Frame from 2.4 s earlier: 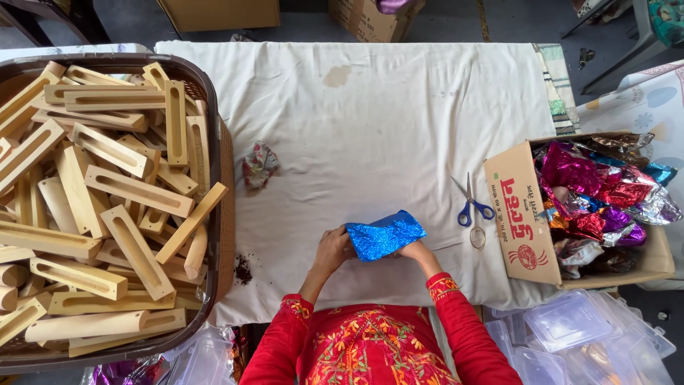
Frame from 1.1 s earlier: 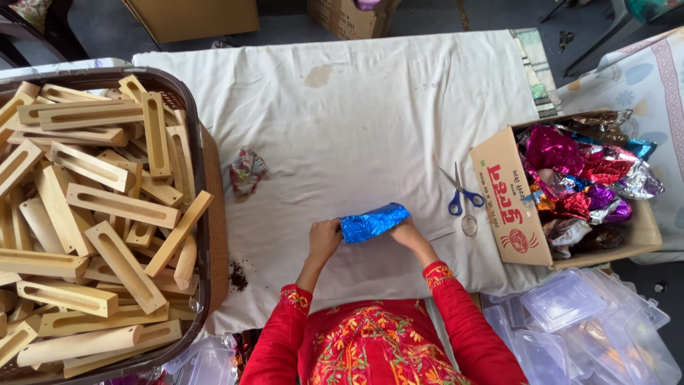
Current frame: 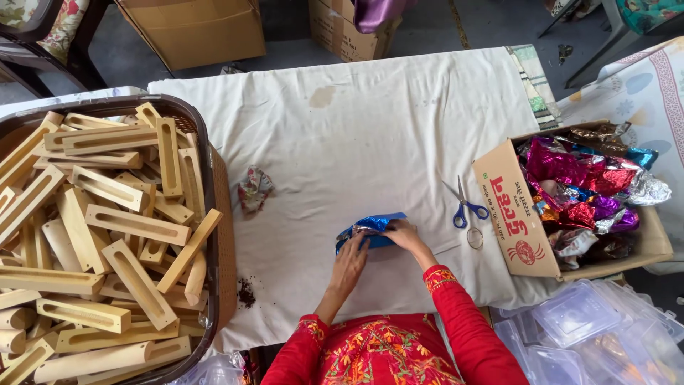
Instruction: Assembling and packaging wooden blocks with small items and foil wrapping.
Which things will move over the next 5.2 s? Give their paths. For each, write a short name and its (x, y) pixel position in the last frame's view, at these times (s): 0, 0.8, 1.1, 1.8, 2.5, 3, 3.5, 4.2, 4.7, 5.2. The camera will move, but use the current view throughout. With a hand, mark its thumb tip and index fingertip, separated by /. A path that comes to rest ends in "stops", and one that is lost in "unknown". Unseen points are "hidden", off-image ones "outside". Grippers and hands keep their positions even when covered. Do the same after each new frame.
left hand: (364, 255)/(367, 238) (365, 255)/(367, 245) (361, 249)/(358, 245) (362, 249)/(356, 243) (359, 252)/(358, 232) (352, 249)/(342, 229) (346, 240)/(341, 231) (346, 234)/(338, 236) (349, 235)/(324, 216) (351, 237)/(339, 217)
right hand: (379, 229)/(384, 225) (386, 226)/(388, 225) (387, 226)/(388, 224) (380, 248)/(379, 234) (379, 246)/(376, 228) (381, 244)/(386, 225) (382, 236)/(392, 225) (382, 226)/(387, 222) (388, 226)/(393, 202) (389, 225)/(390, 213)

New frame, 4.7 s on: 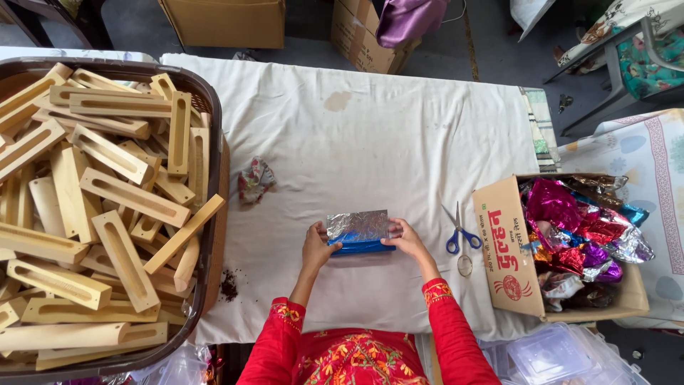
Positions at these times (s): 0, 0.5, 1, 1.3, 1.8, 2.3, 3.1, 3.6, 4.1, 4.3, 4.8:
blue foil-wrapped block: (359, 235) (362, 238) (363, 244) (360, 246) (360, 247) (361, 243) (362, 236) (340, 217) (311, 210) (310, 207) (301, 209)
left hand: (341, 245)/(319, 222) (343, 246)/(333, 224) (342, 243)/(346, 238) (330, 249)/(344, 238) (340, 254)/(347, 242) (349, 245)/(354, 241) (348, 244)/(355, 226) (328, 229)/(326, 216) (302, 220)/(299, 218) (299, 217)/(297, 214) (283, 212)/(280, 209)
right hand: (381, 241)/(390, 218) (383, 241)/(385, 229) (382, 242)/(378, 234) (382, 250)/(377, 241) (374, 252)/(368, 243) (372, 244)/(367, 238) (369, 244)/(368, 230) (372, 245)/(387, 225) (374, 252)/(384, 233) stops

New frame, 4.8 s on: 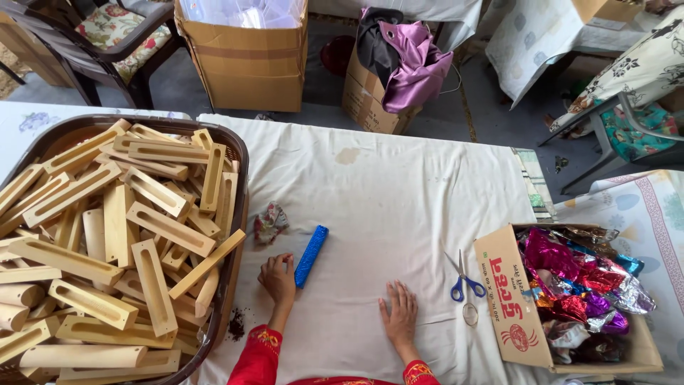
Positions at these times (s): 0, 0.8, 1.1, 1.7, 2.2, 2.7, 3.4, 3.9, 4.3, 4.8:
crumpled patterned rag: (269, 224) (269, 224) (269, 224) (274, 218) (345, 233) (392, 305) (396, 289) (399, 279) (392, 271) (382, 286)
slotted wooden block: (93, 304) (93, 304) (93, 304) (93, 304) (93, 304) (93, 304) (93, 304) (93, 304) (84, 285) (72, 259)
left hand: (293, 258)/(290, 255) outside (319, 317)/(304, 283) (284, 244)/(272, 223) (335, 248)/(334, 242) (389, 325)/(379, 304) (418, 318)/(429, 287) (121, 316)/(132, 276) (124, 297)/(108, 267) (98, 265)/(80, 255)
right hand: (380, 299)/(390, 282) (388, 301)/(396, 284) (383, 301)/(392, 284) (384, 303)/(392, 285) (381, 305)/(390, 287) (389, 299)/(389, 291) (398, 288)/(398, 272) (406, 280)/(408, 279) (398, 278)/(402, 273) (384, 292)/(389, 283)

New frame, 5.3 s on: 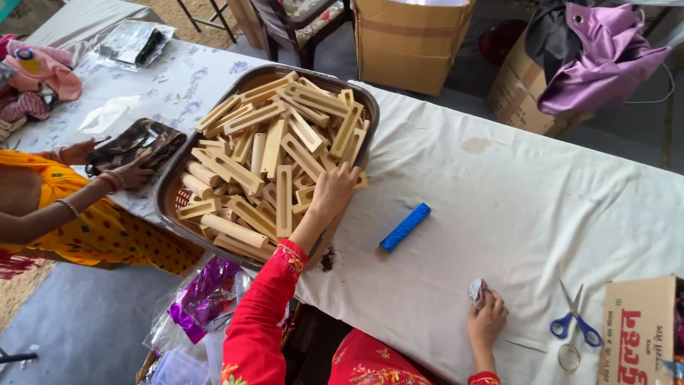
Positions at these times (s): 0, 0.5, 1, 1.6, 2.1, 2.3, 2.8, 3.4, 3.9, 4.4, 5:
crumpled patterned rag: (478, 291) (474, 286) (484, 291) (492, 318) (495, 323) (496, 321) (492, 312) (481, 286) (473, 288) (488, 287) (497, 280)
slotted wooden block: (333, 194) (322, 181) (450, 243) (488, 254) stops
slotted wooden block: hidden hidden hidden (406, 291) (424, 253) (425, 253) (464, 279) (461, 286) (463, 287) (462, 290) (469, 284)
left hand: (351, 187)/(354, 172) (343, 168)/(346, 157) (477, 250)/(481, 235) (425, 273)/(410, 259) (427, 264)/(444, 250) (411, 263)/(421, 245) (438, 287)/(447, 268) (444, 293)/(445, 269) (442, 296)/(443, 271) (443, 298)/(442, 272) (443, 292)/(447, 273)
right hand: (475, 302)/(485, 290) (470, 300)/(482, 285) (483, 299)/(492, 296) (487, 312)/(489, 313) (492, 316)/(495, 316) (491, 315)/(496, 315) (500, 306)/(510, 305) (483, 297)/(480, 284) (474, 299)/(469, 287) (486, 305)/(477, 283) (502, 303)/(496, 276)

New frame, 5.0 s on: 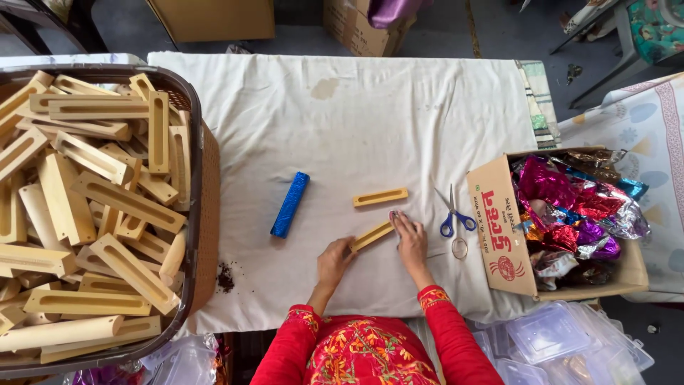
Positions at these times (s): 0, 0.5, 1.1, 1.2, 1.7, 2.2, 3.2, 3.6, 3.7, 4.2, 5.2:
crumpled patterned rag: (394, 218) (377, 227) (377, 227) (379, 217) (377, 232) (354, 243) (387, 228) (393, 223) (402, 234) (404, 231) (366, 234)
left hand: (355, 254)/(351, 236) (354, 243)/(355, 243) (353, 242)/(353, 242) (351, 241)/(353, 243) (353, 242)/(359, 248) (349, 239)/(355, 245) (349, 241)/(353, 244) (347, 244)/(352, 247) (348, 246)/(353, 247) (351, 250)/(349, 244) (355, 243)/(351, 230)
right hand: (405, 236)/(392, 216) (392, 246)/(373, 226) (386, 246)/(371, 221) (386, 237)/(373, 216) (386, 254)/(371, 235) (360, 258)/(352, 238) (389, 239)/(379, 225) (399, 241)/(388, 226) (407, 237)/(399, 222) (409, 229)/(404, 219) (375, 237)/(369, 231)

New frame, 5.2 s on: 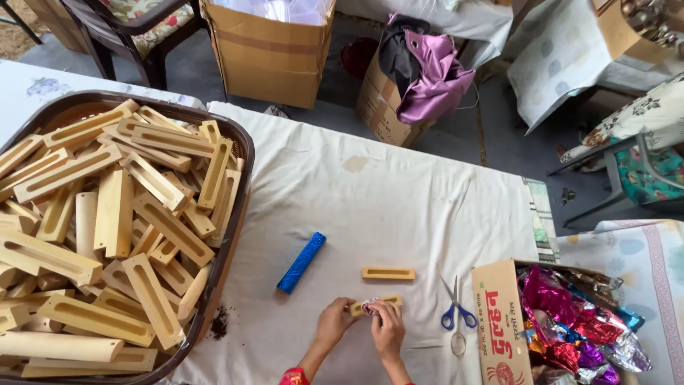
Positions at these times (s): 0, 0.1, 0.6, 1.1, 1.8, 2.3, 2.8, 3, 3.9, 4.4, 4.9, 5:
crumpled patterned rag: (370, 308) (361, 304) (368, 313) (362, 312) (379, 309) (371, 300) (376, 300) (382, 300) (392, 294) (379, 305) (385, 307) (363, 322)
right hand: (377, 312)/(373, 305) (371, 312)/(366, 304) (369, 313)/(365, 311) (371, 311)/(367, 310) (382, 319)/(370, 298) (372, 313)/(370, 300) (383, 310)/(377, 299) (385, 307)/(382, 298) (389, 313)/(381, 289) (374, 317)/(373, 301) (380, 314)/(382, 299) (364, 321)/(364, 304)

